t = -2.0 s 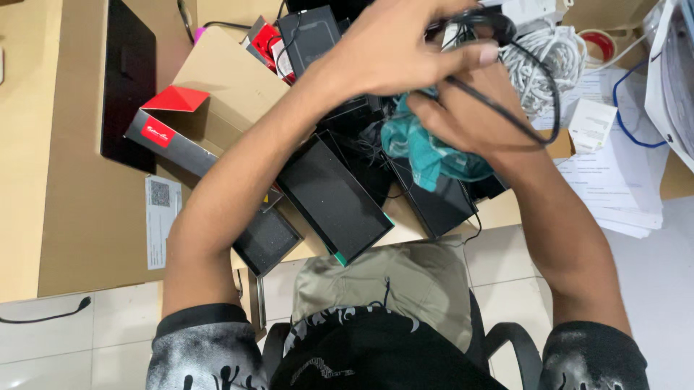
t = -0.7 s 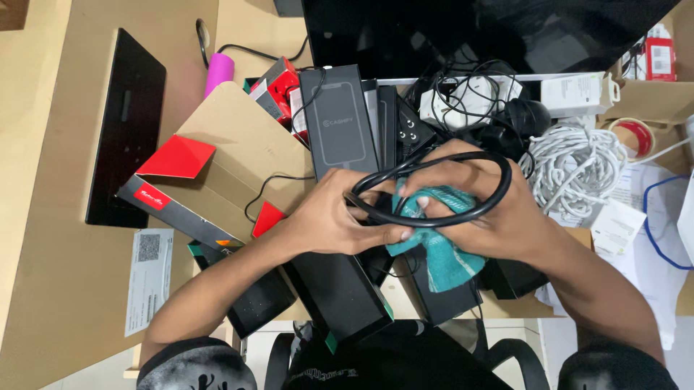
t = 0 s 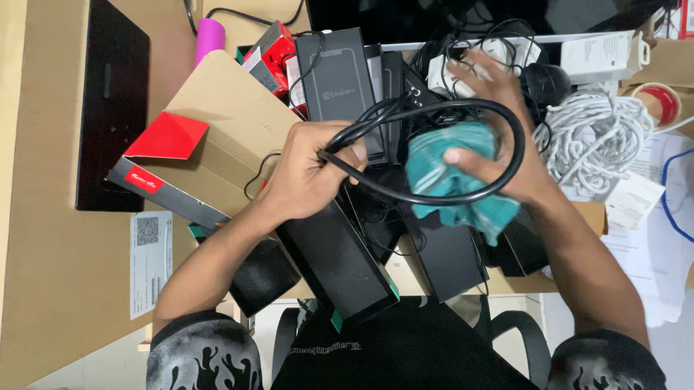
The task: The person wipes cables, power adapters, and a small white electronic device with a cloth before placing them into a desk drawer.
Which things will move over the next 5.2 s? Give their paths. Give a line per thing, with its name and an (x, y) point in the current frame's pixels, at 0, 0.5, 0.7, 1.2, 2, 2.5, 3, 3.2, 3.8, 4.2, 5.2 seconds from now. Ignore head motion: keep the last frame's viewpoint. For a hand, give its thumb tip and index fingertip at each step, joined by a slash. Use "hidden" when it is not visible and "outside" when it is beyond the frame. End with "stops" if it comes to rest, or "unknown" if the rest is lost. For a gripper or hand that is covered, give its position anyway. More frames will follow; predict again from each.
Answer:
teal checked cloth: (458, 175) (454, 204) (462, 177) (398, 149) (447, 162) (326, 147) (440, 72) (430, 29) (393, 50) (387, 67) (374, 152)
thick black coiled power cable: (418, 146) (314, 59) (241, 26) (414, 27) (324, 17) (445, 9) (401, 95) (387, 123) (382, 62) (309, 53) (313, 66)
left hand: (351, 151)/(351, 163) (254, 29)/(277, 90) outside/(226, 20) outside/(366, 43) (346, 11)/(346, 22) (393, 135)/(386, 89) (380, 130)/(386, 83) (393, 132)/(386, 114) (377, 95)/(364, 114) (323, 67)/(333, 86) (326, 96)/(350, 62)
right hand: (451, 156)/(471, 71) (431, 164)/(421, 127) (444, 129)/(441, 110) (384, 68)/(393, 57) (428, 104)/(443, 48) (370, 101)/(398, 64) (375, 130)/(360, 119) (400, 102)/(393, 70) (390, 155)/(394, 99) (391, 113)/(391, 79) (374, 156)/(366, 83)

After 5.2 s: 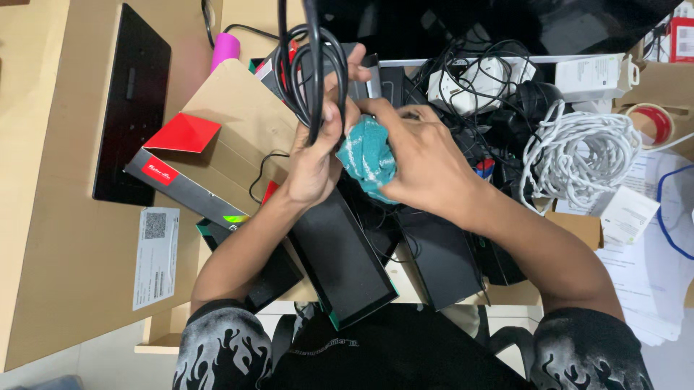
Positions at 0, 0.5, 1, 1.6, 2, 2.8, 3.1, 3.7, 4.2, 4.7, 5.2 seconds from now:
teal checked cloth: (369, 157) (430, 146) (390, 145) (404, 159) (413, 152) (391, 138) (402, 156) (394, 129) (423, 93) (482, 91) (452, 99)
thick black coiled power cable: (312, 76) (247, 86) (271, 87) (262, 95) (265, 93) (275, 99) (247, 98) (274, 101) (403, 87) (445, 123) (335, 124)
left hand: (323, 103)/(347, 73) (235, 78)/(273, 110) (287, 98)/(310, 106) (259, 91)/(290, 100) (267, 87)/(299, 102) (292, 101)/(315, 112) (256, 97)/(286, 107) (304, 112)/(321, 117) (381, 126)/(381, 132) (415, 153)/(406, 166) (330, 158)/(334, 175)
right hand: (369, 162)/(362, 93) (399, 154)/(381, 117) (356, 190)/(345, 129) (400, 204)/(401, 185) (414, 200)/(401, 175) (365, 199)/(350, 161) (389, 200)/(380, 185) (374, 170)/(358, 163) (410, 125)/(381, 95) (445, 77)/(463, 61) (444, 92)/(439, 70)

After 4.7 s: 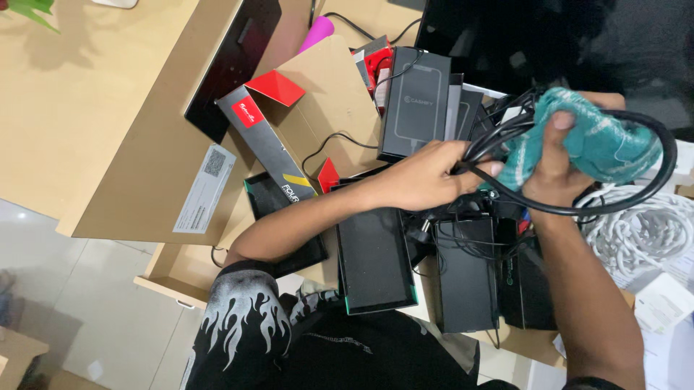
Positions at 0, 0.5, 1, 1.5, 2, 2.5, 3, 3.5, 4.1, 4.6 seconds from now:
teal checked cloth: (580, 139) (555, 136) (286, 325) (241, 339) (264, 328) (256, 313) (240, 320) (238, 323) (208, 351) (226, 326)
thick black coiled power cable: (531, 157) (441, 123) (119, 267) (103, 333) (145, 324) (178, 299) (224, 268) (217, 273) (210, 282) (211, 278)
wide black box tray with green corners: (375, 253) (375, 253) (375, 253) (375, 253) (375, 253) (375, 253) (375, 253) (375, 253) (375, 253) (329, 336)
left hand: (492, 176)/(475, 185) (429, 150)/(419, 168) (181, 275)/(219, 278) (139, 340)/(176, 331) (166, 326)/(191, 320) (196, 296)/(206, 299) (233, 278)/(209, 277) (235, 286)/(199, 282) (247, 282)/(231, 266) (201, 383)/(194, 374)
right hand: (552, 114)/(567, 107) (555, 126)/(550, 106) (280, 339)/(278, 256) (229, 353)/(234, 302) (251, 346)/(274, 325) (246, 330)/(245, 295) (232, 338)/(227, 306) (229, 341)/(225, 311) (192, 376)/(186, 347) (222, 364)/(209, 334)

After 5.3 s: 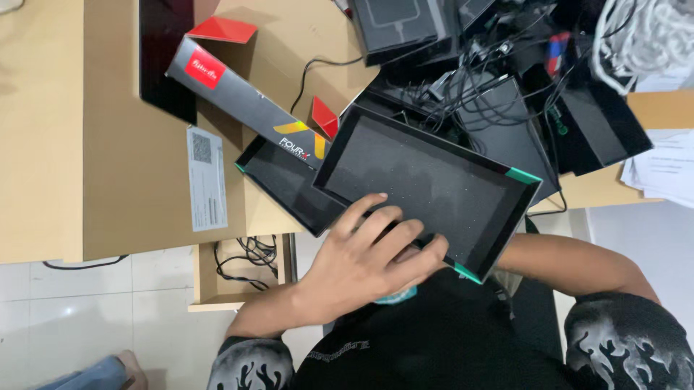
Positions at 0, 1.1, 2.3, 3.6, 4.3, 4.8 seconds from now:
teal checked cloth: (397, 295) (586, 118) outside (566, 3) outside outside
wide black box tray with green corners: (428, 190) hidden outside stops
right hand: (402, 293)/(389, 261) (550, 142)/(555, 104) outside (547, 21)/outside (541, 21)/outside (552, 5)/outside

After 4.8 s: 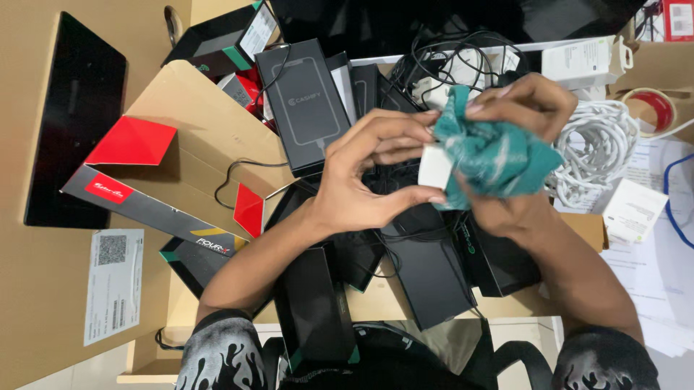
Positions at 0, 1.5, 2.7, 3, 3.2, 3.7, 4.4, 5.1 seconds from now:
teal checked cloth: (493, 154) (440, 158) (482, 140) (460, 169) (471, 176) (465, 165) (471, 221) outside
white cube plug adapter: (436, 169) hidden (437, 143) (427, 130) (428, 131) (436, 129) (393, 228) outside
left hand: (435, 190)/(427, 134) (421, 172)/(421, 105) (433, 162)/(424, 120) (429, 163)/(425, 104) (426, 170)/(421, 111) (431, 158)/(417, 112) (374, 234)/(372, 199) outside
right hand: (448, 172)/(470, 122) (430, 173)/(430, 138) (469, 138)/(468, 102) (432, 201)/(434, 166) (443, 213)/(447, 178) (484, 146)/(469, 94) (458, 220)/(463, 169) outside/(243, 385)

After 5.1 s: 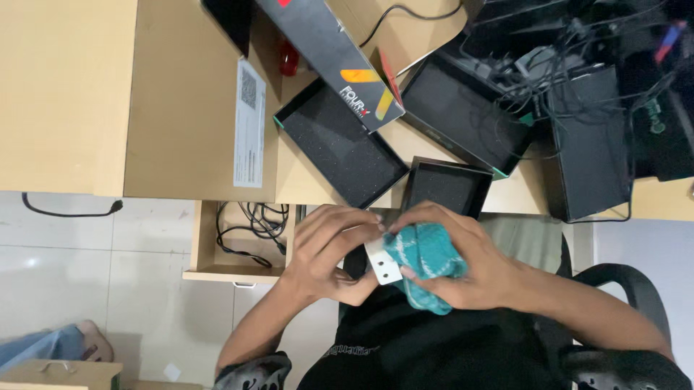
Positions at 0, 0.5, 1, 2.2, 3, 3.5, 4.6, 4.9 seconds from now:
teal checked cloth: (426, 260) (314, 284) (309, 290) (582, 284) outside (672, 163) (677, 115) outside
white cube plug adapter: (384, 260) (271, 263) (268, 228) hidden hidden hidden hidden hidden
narrow black box tray with green corners: (445, 193) (445, 193) (445, 193) (540, 139) outside hidden hidden hidden
thin black USB cable: hidden hidden hidden (667, 76) (667, 76) (667, 76) (687, 77) outside
left hand: (382, 260)/(374, 232) (284, 270)/(269, 249) (268, 237)/(272, 229) (466, 197)/(457, 169) outside unknown
right hand: (408, 275)/(397, 225) (327, 300)/(298, 263) (326, 303)/(301, 270) (566, 312)/(575, 302) (690, 182)/outside (659, 171)/(678, 126) (635, 110)/(647, 7) (664, 90)/(640, 60)

